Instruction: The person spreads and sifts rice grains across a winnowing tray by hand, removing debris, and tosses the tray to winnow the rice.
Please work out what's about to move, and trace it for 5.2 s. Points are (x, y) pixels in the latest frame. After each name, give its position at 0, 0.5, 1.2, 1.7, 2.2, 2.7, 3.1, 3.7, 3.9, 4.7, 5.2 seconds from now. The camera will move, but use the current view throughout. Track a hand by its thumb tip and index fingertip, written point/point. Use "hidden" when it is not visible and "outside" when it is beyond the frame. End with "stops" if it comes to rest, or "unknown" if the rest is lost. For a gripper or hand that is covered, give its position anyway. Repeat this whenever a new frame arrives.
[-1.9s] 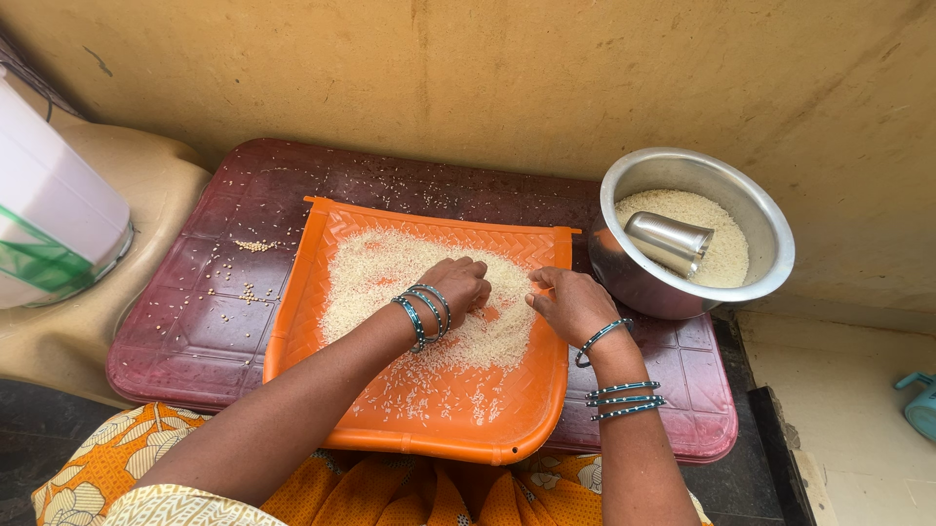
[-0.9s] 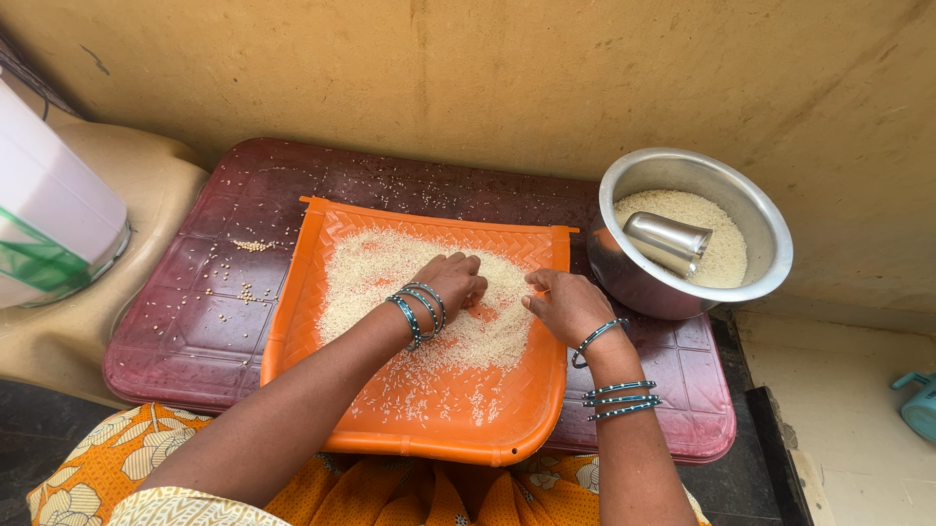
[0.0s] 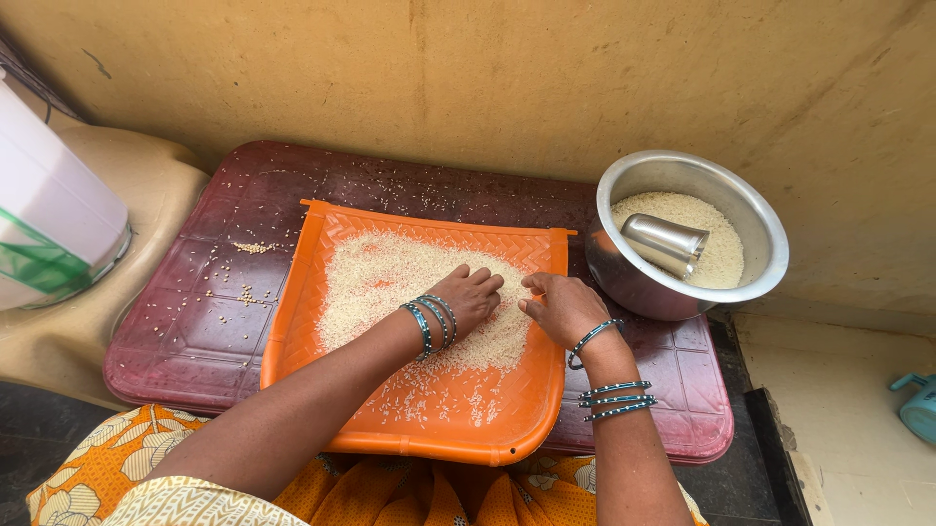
left hand: (470, 315)/(486, 303) (471, 314)/(475, 315) (476, 322)/(488, 312) (462, 291)/(465, 288) (387, 185)/(385, 189) (267, 228)/(273, 221) (286, 231)/(279, 226) (357, 261)/(370, 251) (358, 256)/(373, 242) (346, 300)/(375, 279) (343, 302)/(375, 281)
right hand: (522, 304)/(531, 285) (518, 306)/(526, 284) (518, 307)/(527, 286) (518, 306)/(526, 284) (522, 307)/(529, 285) (520, 307)/(528, 288) (542, 294)/(545, 277) (520, 320)/(525, 315) (491, 345)/(490, 342) (371, 355)/(361, 329) (511, 360)/(509, 357)

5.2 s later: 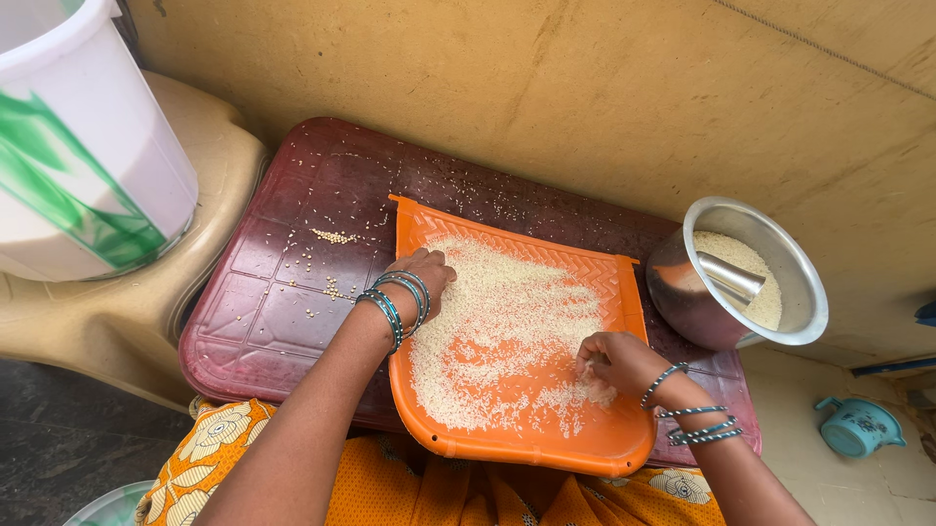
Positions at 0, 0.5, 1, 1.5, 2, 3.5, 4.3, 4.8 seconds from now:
left hand: (423, 301)/(452, 282) (423, 302)/(448, 287) (425, 303)/(448, 288) (425, 302)/(447, 288) (422, 301)/(446, 288) (420, 297)/(449, 276) (414, 272)/(447, 219) (424, 279)/(457, 237)
right hand: (589, 372)/(585, 369) (625, 325)/(613, 320) (526, 372)/(497, 360) (538, 360)/(513, 342) (548, 361)/(524, 348) (584, 360)/(565, 354) (494, 425)/(487, 411) (620, 318)/(607, 319)

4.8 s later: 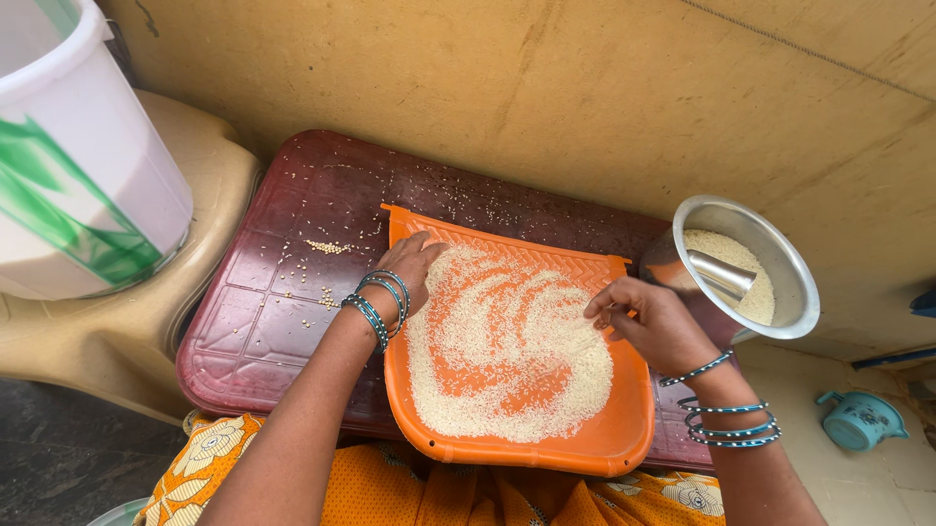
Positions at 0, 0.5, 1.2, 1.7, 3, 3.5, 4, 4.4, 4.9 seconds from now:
left hand: (413, 287)/(444, 244) (410, 290)/(448, 261) (411, 279)/(442, 235) (409, 256)/(429, 209) (407, 287)/(442, 251) (412, 290)/(444, 260) stops
right hand: (608, 319)/(594, 320) (627, 297)/(610, 298) (548, 296)/(536, 288) (436, 290)/(429, 253) (546, 276)/(527, 256) (528, 271)/(497, 264) (548, 286)/(509, 280) (550, 277)/(520, 265) (571, 278)/(535, 265)

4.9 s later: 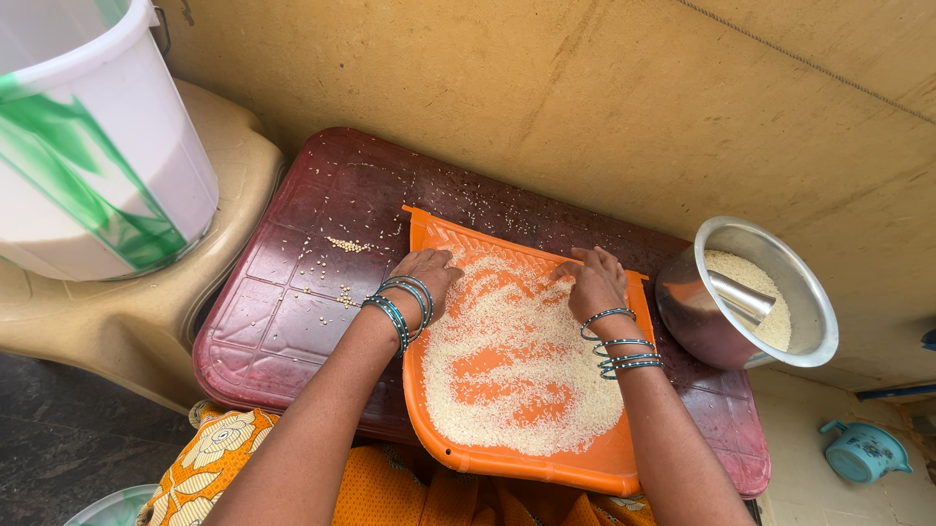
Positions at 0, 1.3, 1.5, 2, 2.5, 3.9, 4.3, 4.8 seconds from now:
right hand: (589, 293)/(553, 278) (590, 308)/(556, 287) (593, 304)/(551, 285) (590, 310)/(560, 292) (589, 309)/(554, 295) (606, 317)/(587, 302) (592, 321)/(572, 311) (604, 313)/(579, 307)

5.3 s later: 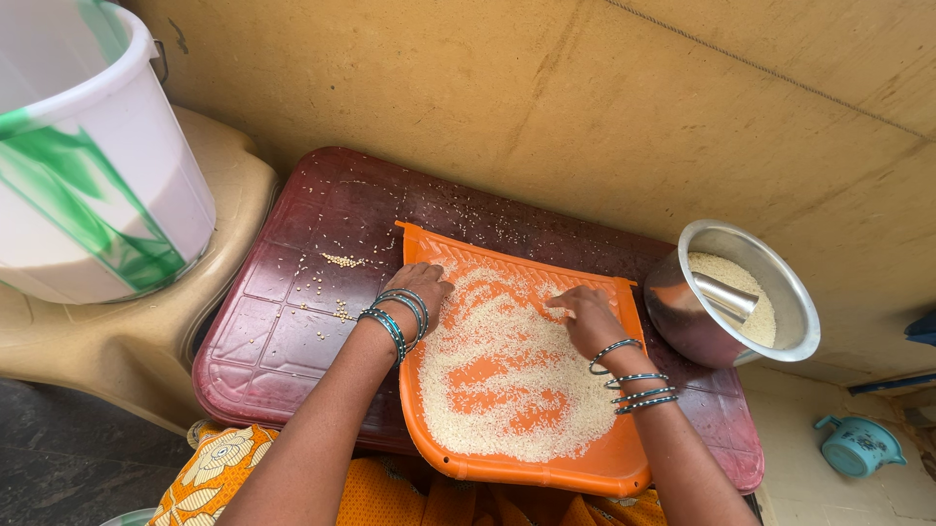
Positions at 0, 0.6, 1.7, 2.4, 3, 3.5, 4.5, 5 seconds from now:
left hand: (424, 314)/(449, 293) (424, 311)/(450, 290) (424, 312)/(450, 290) (429, 309)/(452, 291) (431, 309)/(450, 292) (427, 310)/(450, 291) (427, 293)/(453, 282) (461, 285)/(489, 262)
right hand: (567, 321)/(547, 306) (558, 350)/(544, 347) (566, 339)/(535, 330) (557, 343)/(529, 334) (514, 370)/(512, 369) (489, 393)/(505, 386) (638, 344)/(660, 304) (629, 369)/(633, 327)

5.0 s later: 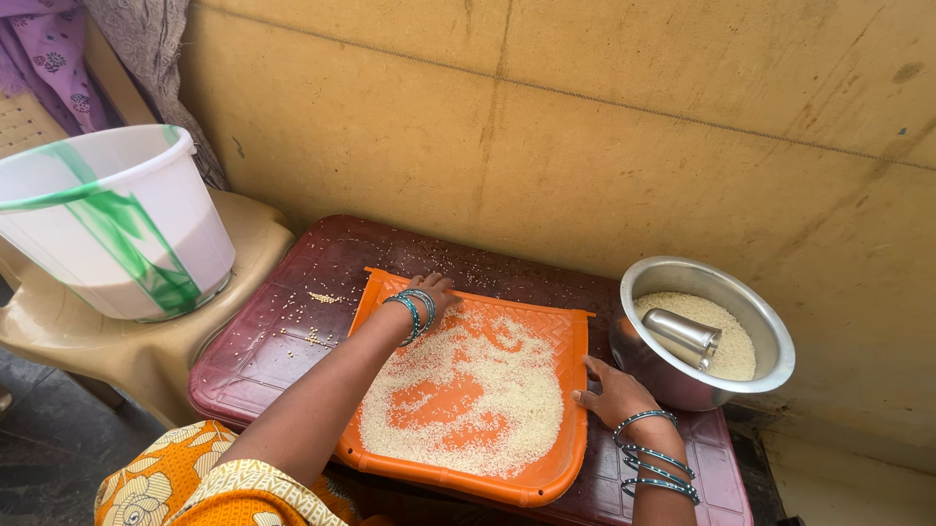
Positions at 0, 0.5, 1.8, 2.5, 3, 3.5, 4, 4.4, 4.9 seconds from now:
orange plastic winnowing tray: (467, 386) (467, 386) (460, 371) (456, 351) (481, 331) (466, 311) (479, 321) (478, 329) (480, 334)
batch of white rice grains: (462, 392) (462, 392) (463, 374) (451, 399) (487, 387) (470, 381) (475, 390) (475, 396) (474, 400)
left hand: (430, 320)/(462, 300) (433, 323)/(474, 304) (348, 343)/(362, 336) (347, 301)/(377, 301) (378, 277)/(399, 269) (336, 292)/(360, 281) (364, 284)/(384, 278) (374, 290)/(391, 284) (392, 298)/(404, 287)
right hand: (575, 397)/(588, 358) (564, 391)/(573, 364) (586, 391)/(591, 364) (579, 381)/(556, 367) (596, 367)/(568, 348) (582, 371)/(553, 353) (593, 371)/(562, 360) (586, 364)/(563, 359) (585, 357)/(587, 352)

